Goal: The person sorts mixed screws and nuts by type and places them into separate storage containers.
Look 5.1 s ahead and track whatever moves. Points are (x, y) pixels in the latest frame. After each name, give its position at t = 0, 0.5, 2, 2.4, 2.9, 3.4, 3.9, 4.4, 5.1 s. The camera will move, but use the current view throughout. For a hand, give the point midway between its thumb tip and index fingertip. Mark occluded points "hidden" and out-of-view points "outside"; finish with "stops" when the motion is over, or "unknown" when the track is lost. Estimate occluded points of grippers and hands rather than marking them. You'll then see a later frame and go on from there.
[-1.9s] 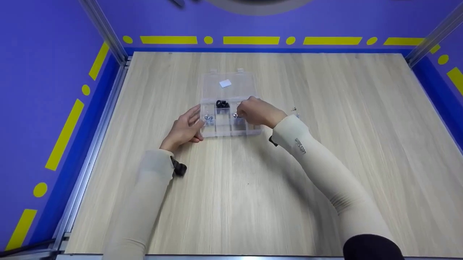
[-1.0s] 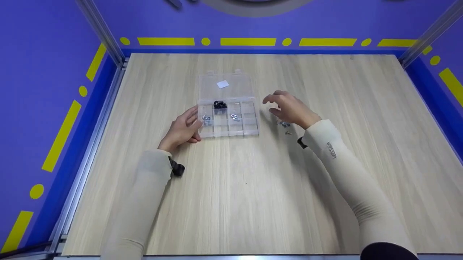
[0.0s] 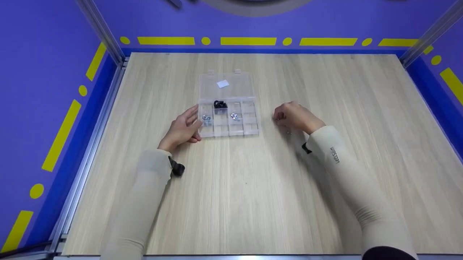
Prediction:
small silver screw: (274, 118) (274, 118) (245, 109) (238, 114) (234, 124) (236, 129) (236, 129) (236, 129) hidden
right hand: (279, 124) (279, 124) (249, 114) (242, 117) (240, 127) (244, 130) (245, 133) (244, 132) (247, 120)

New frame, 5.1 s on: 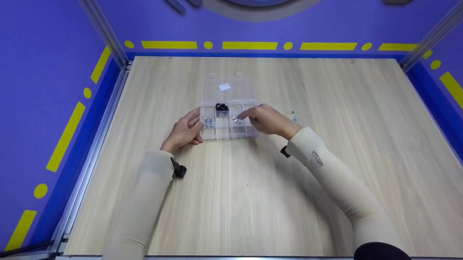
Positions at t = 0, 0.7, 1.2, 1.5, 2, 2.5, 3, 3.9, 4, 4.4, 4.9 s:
small silver screw: hidden hidden hidden hidden (290, 126) (291, 126) (290, 121) (260, 107) (255, 106) (243, 110) (235, 115)
right hand: (248, 122) (285, 118) (292, 126) (292, 128) (293, 130) (295, 129) (293, 125) (264, 111) (260, 111) (247, 114) (241, 120)

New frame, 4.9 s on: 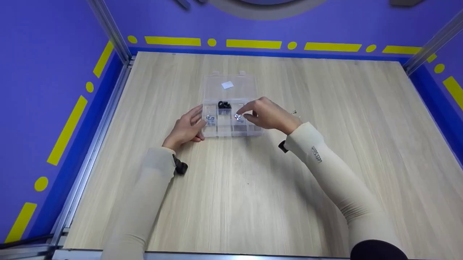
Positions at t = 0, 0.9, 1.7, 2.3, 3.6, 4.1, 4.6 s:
small silver screw: (238, 113) (238, 129) (238, 130) hidden hidden hidden hidden
right hand: (244, 118) (246, 132) (247, 133) (260, 117) (297, 115) stops

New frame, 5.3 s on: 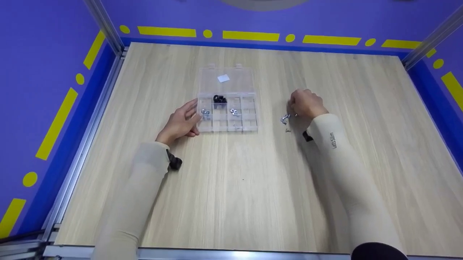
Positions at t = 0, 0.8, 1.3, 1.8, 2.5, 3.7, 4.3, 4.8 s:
small silver screw: (292, 105) (259, 87) (236, 100) (229, 106) (231, 113) (236, 123) stops
right hand: (294, 108) (262, 91) (239, 103) (234, 109) (236, 116) (254, 114) (282, 121) (289, 132)

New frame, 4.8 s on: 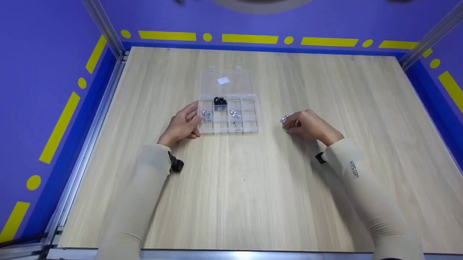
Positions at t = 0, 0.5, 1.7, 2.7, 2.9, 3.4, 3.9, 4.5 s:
small silver screw: (287, 131) (286, 130) (268, 103) (233, 117) (233, 121) (235, 125) stops
right hand: (289, 132) (289, 134) (271, 108) (242, 119) (244, 123) (246, 128) stops

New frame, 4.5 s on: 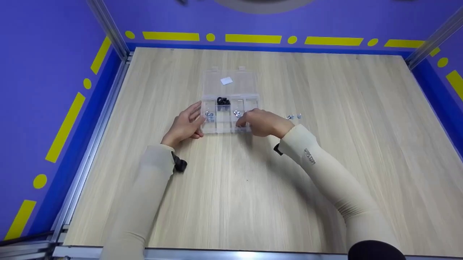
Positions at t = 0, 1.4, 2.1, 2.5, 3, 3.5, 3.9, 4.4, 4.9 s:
small silver nut: hidden (296, 118) (294, 118) (293, 118) (287, 109) (264, 104) (253, 101) stops
right hand: (248, 129) (292, 122) (297, 122) (297, 121) (290, 114) (269, 107) (258, 105) stops

